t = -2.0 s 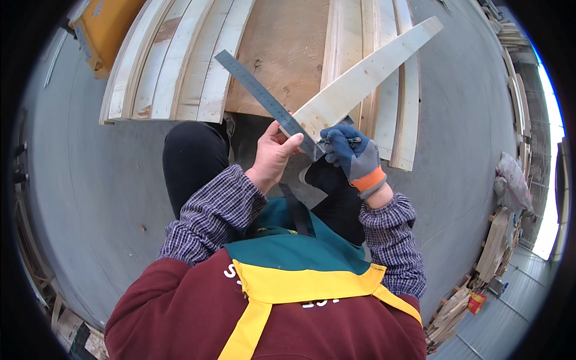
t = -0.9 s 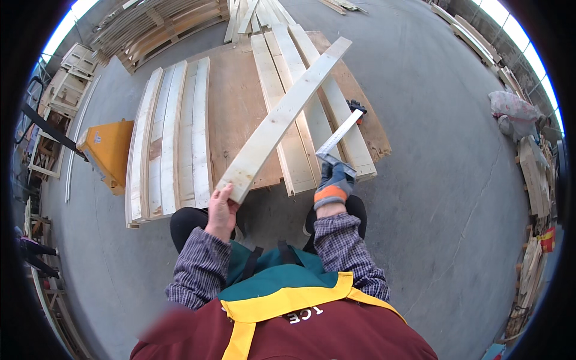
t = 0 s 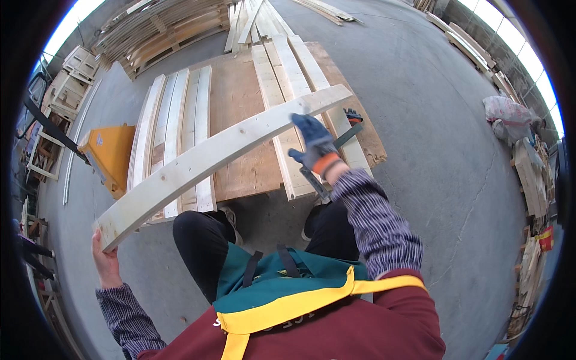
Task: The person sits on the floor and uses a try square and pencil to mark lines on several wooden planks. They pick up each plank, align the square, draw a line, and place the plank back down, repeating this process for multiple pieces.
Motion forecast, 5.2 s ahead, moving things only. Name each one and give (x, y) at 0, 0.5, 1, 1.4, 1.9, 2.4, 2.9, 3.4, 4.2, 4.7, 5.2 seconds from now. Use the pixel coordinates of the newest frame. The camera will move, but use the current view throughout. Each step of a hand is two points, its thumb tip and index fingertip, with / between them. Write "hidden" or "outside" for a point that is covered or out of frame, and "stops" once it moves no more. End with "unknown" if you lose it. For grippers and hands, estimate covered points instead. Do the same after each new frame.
pale wooden plank: (225, 146) (177, 123) (288, 81) (317, 117) (301, 131) (294, 140) (290, 143) stops
metal try square: (340, 141) (340, 141) (340, 141) (340, 141) (340, 141) (314, 157) (238, 163) (191, 187) (221, 190) stops
green pencil: hidden (259, 55) hidden hidden hidden hidden (310, 165) (264, 205) hidden hidden hidden
left hand: (95, 232)/(101, 227) (35, 269)/(33, 237) (258, 208)/(229, 177) (261, 218)/(253, 196) (265, 195)/(264, 185) (249, 203)/(253, 198) (253, 211)/(248, 210) (231, 191)/(236, 188) (240, 198)/(241, 192) (260, 216)/(252, 200) (259, 215)/(253, 203)
right hand: (294, 150)/(297, 118) (252, 109)/(248, 72) outside (324, 89)/(331, 99) (317, 168)/(332, 151) (326, 169)/(326, 155) (298, 186)/(293, 166) (269, 223)/(249, 213) (288, 206)/(287, 202) (283, 207)/(284, 203) (281, 207)/(282, 204)

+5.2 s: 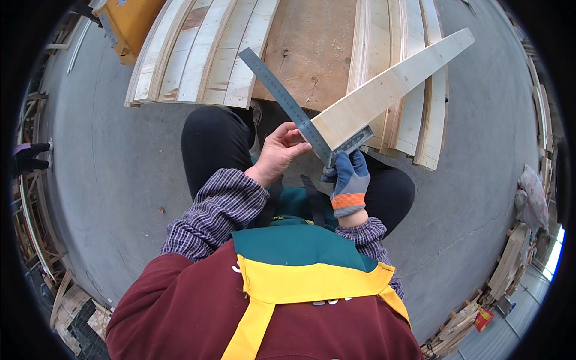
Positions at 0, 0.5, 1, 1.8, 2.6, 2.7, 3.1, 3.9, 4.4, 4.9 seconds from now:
green pencil: hidden hidden hidden hidden (368, 175) (355, 169) (354, 165) (347, 146) (338, 132) (348, 142)
right hand: (341, 151)/(341, 145) (341, 151)/(339, 146) (341, 151)/(341, 145) (341, 152)/(341, 147) (368, 173)/(368, 156) (356, 168)/(353, 153) (347, 158)/(343, 151) (335, 138)/(330, 134) (326, 127)/(322, 123) (333, 135)/(329, 134)

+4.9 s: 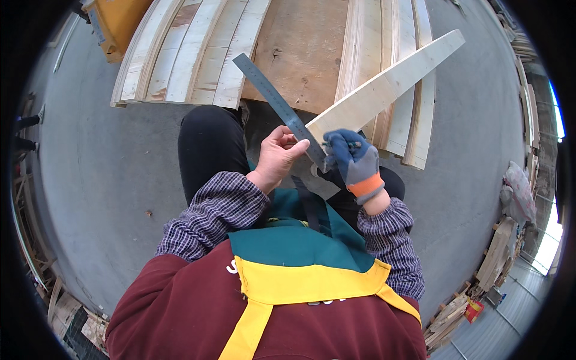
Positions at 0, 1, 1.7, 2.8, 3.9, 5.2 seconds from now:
pale wooden plank: (386, 87) (394, 81) (417, 71) (393, 88) (394, 89) (387, 73)
metal try square: (283, 109) (284, 97) (287, 105) (292, 107) (316, 106) (279, 80)
green pencil: (347, 144) hidden hidden (361, 152) hidden hidden
left hand: (308, 143)/(303, 135) (313, 147)/(306, 145) (302, 126)/(296, 117) (314, 139)/(310, 133) (302, 130)/(304, 124) (278, 100)/(280, 86)
right hand: (333, 137)/(328, 136) (338, 164)/(340, 164) (331, 144)/(332, 139) (348, 147)/(343, 145) (366, 144)/(370, 136) (325, 128)/(329, 118)

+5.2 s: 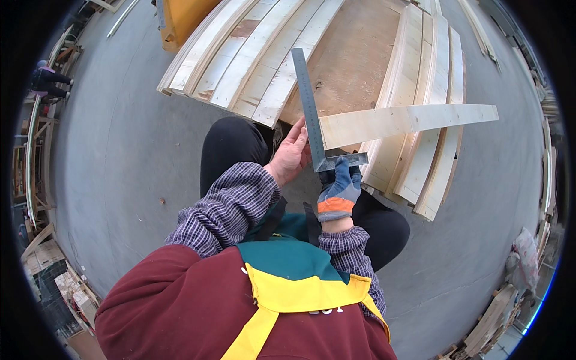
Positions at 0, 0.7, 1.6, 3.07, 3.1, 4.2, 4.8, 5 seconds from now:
pale wooden plank: (407, 120) (399, 120) (399, 121) (402, 121) (401, 121) (395, 120) stops
green pencil: hidden hidden hidden (359, 184) (356, 180) (343, 148) (349, 168) (348, 163)
left hand: (305, 128)/(309, 116) (311, 136)/(310, 119) (309, 139)/(310, 122) (313, 145)/(308, 128) (313, 144)/(308, 127) (318, 144)/(313, 128) stops
right hand: (341, 161)/(347, 154) (332, 155)/(329, 154) (331, 153)/(328, 154) (353, 171)/(348, 158) (348, 166)/(346, 155) (333, 145)/(332, 138) (336, 161)/(335, 158) (335, 158)/(334, 156)

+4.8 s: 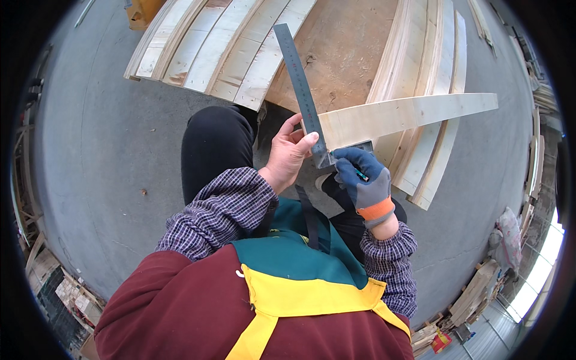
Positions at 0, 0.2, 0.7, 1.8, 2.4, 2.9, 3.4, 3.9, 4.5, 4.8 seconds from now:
pale wooden plank: (405, 112) (405, 113) (409, 113) (419, 118) (423, 128) (419, 102) (414, 101) (428, 121) (442, 136) (438, 117)
metal try square: (303, 96) (304, 95) (305, 95) (440, 127) (383, 118) (387, 124) (386, 123) (377, 119) (380, 124) (374, 112)
green pencil: (354, 169) (353, 163) (348, 127) hidden hidden hidden hidden hidden hidden hidden
left hand: (317, 134)/(309, 114) (316, 134)/(309, 114) (317, 134)/(309, 114) (312, 103)/(314, 118) (337, 147)/(331, 129) (299, 75)/(309, 83) (296, 74)/(310, 80) (316, 122)/(316, 116) (366, 175)/(350, 159) (359, 181)/(347, 167)
right hand: (340, 161)/(338, 156) (339, 157)/(336, 153) (340, 122)/(336, 120) (428, 189)/(425, 176) (425, 176)/(415, 164) (426, 180)/(415, 169) (424, 177)/(414, 165) (420, 174)/(412, 161) (421, 173)/(414, 160) (423, 173)/(414, 156)

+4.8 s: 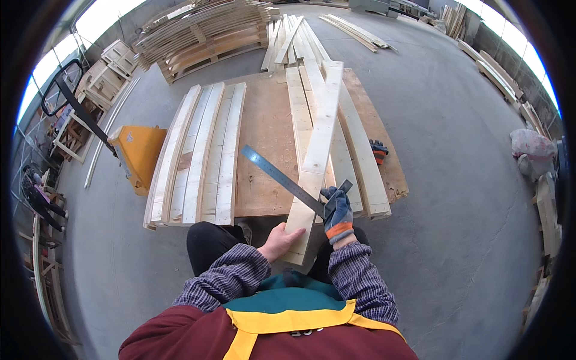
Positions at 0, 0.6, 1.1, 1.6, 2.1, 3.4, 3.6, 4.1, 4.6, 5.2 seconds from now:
pale wooden plank: (319, 151) (298, 144) (302, 135) (305, 139) stops
metal try square: (286, 183) (310, 171) (312, 169) (306, 171) (345, 167) (362, 179) (355, 178) stops
pale wooden plank: (200, 151) (200, 151) (200, 151) (200, 151) (200, 151) (198, 157) (194, 157) (195, 199) (229, 195) (231, 191)
left hand: (303, 229)/(297, 228) (306, 208)/(300, 210) (307, 213)/(300, 203) (197, 205)/(185, 201) (203, 223)/(180, 222) (191, 218)/(194, 218) (189, 214)/(193, 215) (211, 269)/(206, 269) (237, 269)/(226, 256) (244, 268)/(237, 257)
right hand: (343, 191)/(333, 187) (357, 194)/(348, 190) (361, 195)/(351, 190) (362, 193)/(352, 188) (385, 199)/(377, 195) (395, 212)/(392, 214) (397, 214)/(396, 217) (225, 214)/(232, 199) (244, 225)/(238, 223) (239, 207)/(242, 206)

